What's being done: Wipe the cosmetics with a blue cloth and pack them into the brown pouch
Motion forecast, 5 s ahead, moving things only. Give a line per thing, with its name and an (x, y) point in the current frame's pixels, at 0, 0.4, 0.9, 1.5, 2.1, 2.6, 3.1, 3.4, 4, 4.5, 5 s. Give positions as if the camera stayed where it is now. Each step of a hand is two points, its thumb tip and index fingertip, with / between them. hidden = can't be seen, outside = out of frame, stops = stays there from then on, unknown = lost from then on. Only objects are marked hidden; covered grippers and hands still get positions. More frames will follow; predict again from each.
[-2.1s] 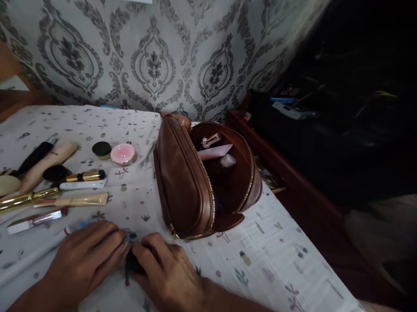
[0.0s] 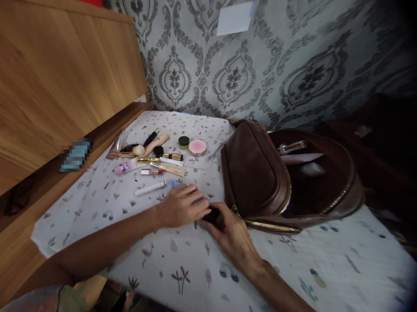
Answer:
blue cloth: hidden hidden (216, 210) (180, 207) (174, 211) (181, 209) (196, 205) (181, 212) (186, 204) (182, 223) (185, 226)
foundation bottle with black cap: (210, 214) (203, 206) (218, 211) (207, 207) (206, 207) (213, 205) (212, 206) (207, 210) (220, 207) (213, 215) (217, 220)
left hand: (210, 208)/(202, 205) (196, 186)/(190, 192) (212, 215)/(224, 207) (199, 196)/(194, 203) (199, 198)/(199, 202) (205, 215)/(208, 197) (211, 221)/(203, 208) (187, 226)/(190, 214) (211, 215)/(200, 195) (205, 194)/(194, 206) (204, 196)/(195, 206)
right hand: (207, 219)/(205, 208) (207, 215)/(207, 204) (212, 215)/(210, 203) (209, 215)/(210, 201) (209, 215)/(217, 192) (211, 213)/(219, 192) (211, 216)/(214, 194) (211, 215)/(212, 194) (219, 212)/(224, 196) (212, 221)/(217, 200) (213, 234)/(220, 213)

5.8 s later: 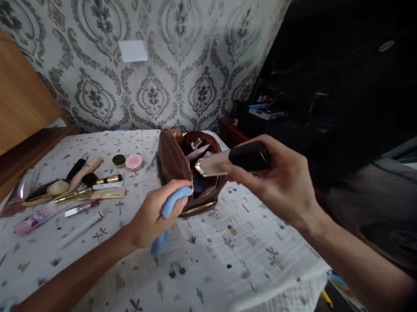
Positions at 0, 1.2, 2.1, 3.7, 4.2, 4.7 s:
blue cloth: (167, 218) (174, 237) (170, 238) hidden hidden (46, 203)
foundation bottle with black cap: (231, 160) (191, 156) (189, 153) stops
left hand: (188, 198)/(193, 187) (184, 232)/(192, 231) (185, 231)/(191, 229) unknown
right hand: (220, 164)/(235, 160) (193, 163)/(186, 153) (193, 151)/(189, 144) (137, 231)/(136, 237) (137, 231)/(137, 238) (141, 226)/(137, 233)

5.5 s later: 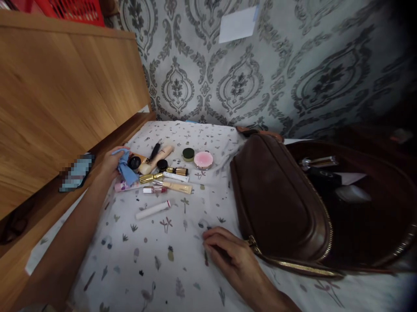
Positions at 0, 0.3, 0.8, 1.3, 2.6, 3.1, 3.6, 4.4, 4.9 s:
blue cloth: (125, 167) (130, 168) (142, 191) (140, 195) (175, 192) (168, 206) (174, 203) (216, 226) (207, 222)
square gold glitter compact: (135, 162) (150, 166) (167, 181) (162, 177) (191, 204) (203, 214) (208, 233) (227, 254) (222, 246)
left hand: (127, 151)/(130, 150) (132, 147)/(135, 145) (163, 177)/(160, 166) (163, 179)/(162, 169) (185, 200)/(186, 178) (190, 209)/(194, 184) (187, 213)/(189, 184) (210, 237)/(240, 237) (198, 230)/(225, 225)
right hand: (208, 242)/(203, 252) (209, 243)/(204, 253) (208, 243)/(205, 254) (147, 264)/(142, 251) (203, 216)/(201, 199) (195, 203)/(204, 192) (205, 228)/(213, 218) (213, 240)/(217, 230) (211, 240)/(215, 232)

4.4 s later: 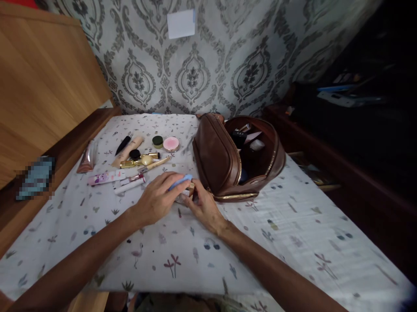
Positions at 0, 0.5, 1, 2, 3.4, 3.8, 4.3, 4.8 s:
blue cloth: (180, 181) (175, 180) (175, 179) (164, 183) (162, 193) (183, 187) (168, 185) (158, 204)
left hand: (178, 190)/(196, 182) (169, 189)/(185, 178) (167, 188)/(182, 175) (161, 182)/(171, 168) (162, 181)/(171, 174) (172, 198)/(186, 187) (162, 185)/(176, 175) (159, 181)/(169, 177)
right hand: (182, 195)/(184, 188) (181, 196)/(184, 190) (185, 196)/(183, 191) (184, 196)/(181, 189) (181, 200)/(180, 190) (185, 200)/(182, 198) (184, 197)/(183, 187) (185, 196)/(184, 181)

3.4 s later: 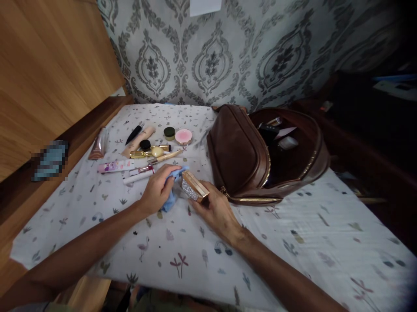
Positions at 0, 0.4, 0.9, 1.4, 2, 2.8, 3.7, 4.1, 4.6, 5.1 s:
blue cloth: (171, 188) (197, 184) (179, 180) (167, 199) (167, 189) (170, 196) (177, 185) (180, 189) (171, 196) (198, 182)
left hand: (173, 176)/(182, 169) (183, 195)/(201, 185) (172, 180)/(189, 170) (169, 175)/(179, 172) (164, 169)/(177, 162) (168, 174)/(181, 167) (171, 179)/(188, 168) (179, 185)/(193, 175) (170, 175)/(184, 166) (185, 193)/(201, 186)
right hand: (192, 198)/(190, 187) (196, 197)/(194, 196) (196, 194)/(195, 184) (197, 194)/(197, 177) (195, 195)/(195, 183) (198, 193)/(197, 189) (195, 194)/(195, 184) (196, 197)/(193, 194) (197, 194)/(197, 192) (196, 194)/(195, 189)

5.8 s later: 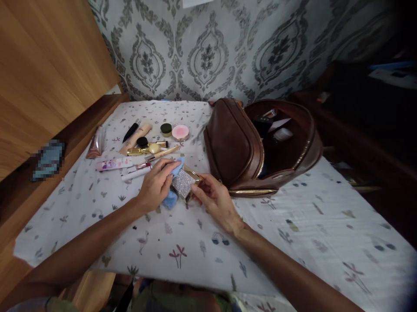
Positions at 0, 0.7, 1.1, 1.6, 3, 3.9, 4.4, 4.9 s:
blue cloth: (172, 189) (185, 187) (180, 188) (173, 191) (182, 202) (156, 188) (163, 195) (166, 187)
square gold glitter compact: (186, 183) (188, 184) (188, 184) (185, 184) (183, 180) (176, 185) (183, 183) (184, 183)
left hand: (171, 173)/(183, 161) (181, 188)/(199, 185) (177, 183)/(194, 180) (170, 176)/(186, 171) (178, 209)/(187, 210) (153, 175)/(165, 174) (160, 181)/(173, 179) (166, 174)/(173, 166)
right hand: (191, 185)/(191, 181) (200, 178)/(192, 188) (196, 178)/(189, 182) (195, 178)/(191, 182) (194, 178)/(191, 181) (191, 194)/(179, 186) (179, 204)/(191, 167) (183, 200)/(190, 171)

